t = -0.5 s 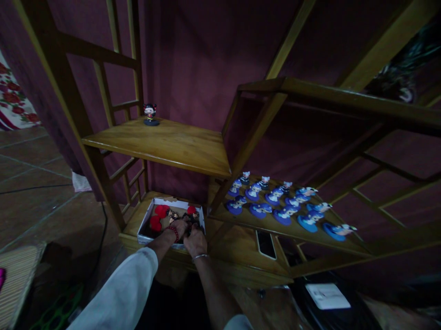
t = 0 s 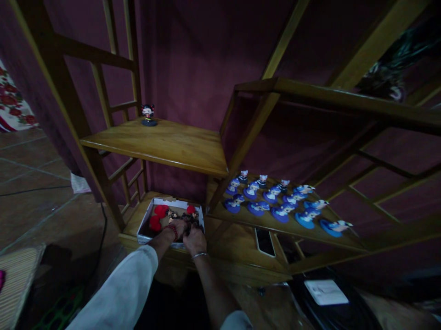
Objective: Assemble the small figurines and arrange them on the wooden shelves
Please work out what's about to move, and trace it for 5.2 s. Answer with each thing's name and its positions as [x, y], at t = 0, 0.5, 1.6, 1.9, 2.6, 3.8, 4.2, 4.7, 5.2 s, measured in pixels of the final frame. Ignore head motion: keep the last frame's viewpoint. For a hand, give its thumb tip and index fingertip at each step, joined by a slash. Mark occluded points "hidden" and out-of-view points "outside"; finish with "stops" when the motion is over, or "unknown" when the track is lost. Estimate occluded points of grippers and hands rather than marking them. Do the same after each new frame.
small black-haired figurine: hidden [190, 227] [187, 226] [186, 226] [183, 230] [186, 234] [184, 235] [181, 241] [181, 247]
round red figurine base: hidden hidden [167, 231] [168, 234] [166, 236] [172, 245] [172, 246] [171, 248] [172, 250]
right hand: [188, 233]/[190, 228] [189, 229]/[189, 222] [182, 226]/[185, 217] [182, 228]/[184, 219] [178, 238]/[179, 219] [181, 243]/[178, 223] [180, 244]/[176, 226] [179, 249]/[174, 236] [178, 255]/[172, 248]

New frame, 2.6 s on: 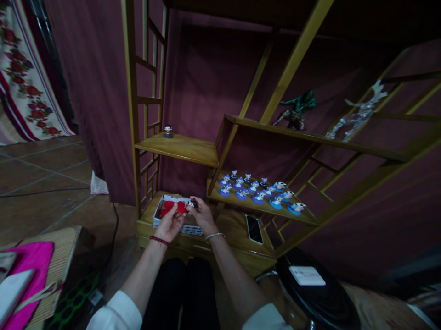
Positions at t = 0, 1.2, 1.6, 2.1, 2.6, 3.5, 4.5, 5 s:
small black-haired figurine: [192, 204] [195, 203] [194, 204] [192, 205] [193, 206] [191, 205] [189, 200] [186, 197]
right hand: [189, 208]/[189, 198] [192, 208]/[190, 197] [192, 208]/[188, 199] [191, 210]/[188, 203] [192, 211]/[188, 207] [189, 210]/[184, 207] [187, 206]/[183, 193] [182, 208]/[182, 194]

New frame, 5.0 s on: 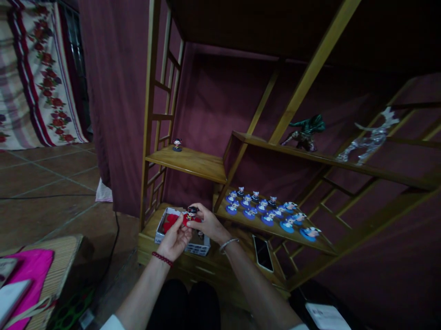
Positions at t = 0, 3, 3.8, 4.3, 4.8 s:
small black-haired figurine: [192, 213] [199, 224] [198, 216] stops
round red figurine base: [187, 220] [190, 236] [189, 226] stops
right hand: [188, 224]/[188, 209] [190, 227]/[197, 214] [188, 220]/[196, 208] [186, 217]/[193, 208] [190, 216]/[192, 211]

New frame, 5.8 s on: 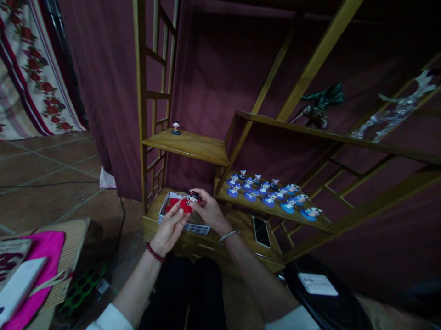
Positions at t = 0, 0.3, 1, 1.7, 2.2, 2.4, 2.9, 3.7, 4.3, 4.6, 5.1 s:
small black-haired figurine: [193, 198] [194, 198] [192, 198] [191, 197] [190, 197] [189, 197] [190, 197] [189, 190] [185, 186] [184, 182] [184, 173]
round red figurine base: [186, 206] [187, 207] [186, 207] [186, 205] [185, 206] [185, 205] [185, 205] [185, 199] [184, 193] [183, 190] [182, 181]
left hand: [185, 210]/[185, 199] [185, 210]/[186, 199] [184, 209]/[186, 202] [184, 208]/[186, 202] [184, 209]/[184, 200] [185, 209]/[184, 199] [185, 209]/[184, 199] [185, 203]/[184, 194] [182, 197]/[183, 187] [181, 193]/[182, 183] [181, 182]/[182, 174]
right hand: [192, 204]/[190, 192] [192, 204]/[190, 193] [192, 204]/[187, 196] [190, 203]/[183, 197] [189, 203]/[183, 197] [188, 203]/[183, 196] [188, 203]/[183, 197] [188, 199]/[186, 183] [185, 200]/[183, 187] [182, 196]/[182, 185] [182, 185]/[183, 177]

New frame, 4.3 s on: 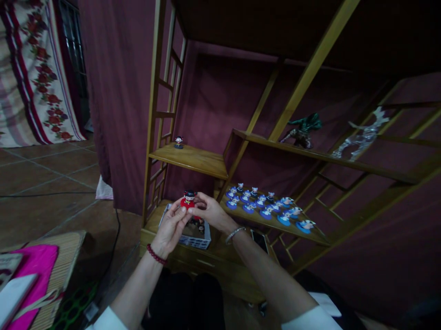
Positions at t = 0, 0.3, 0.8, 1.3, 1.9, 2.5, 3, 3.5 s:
small black-haired figurine: [189, 197] [189, 194] [189, 185] [192, 167] [197, 152] [197, 146] [195, 145] [193, 145]
round red figurine base: [187, 204] [187, 201] [187, 192] [190, 176] [194, 161] [195, 153] [194, 150] [192, 151]
left hand: [186, 207]/[186, 198] [186, 204]/[187, 194] [186, 194]/[187, 186] [189, 177]/[188, 171] [190, 165]/[193, 156] [192, 158]/[192, 153] stops
right hand: [189, 210]/[187, 199] [187, 206]/[186, 197] [187, 196]/[187, 189] [188, 180]/[189, 170] [193, 162]/[194, 153] [192, 154]/[194, 149] stops

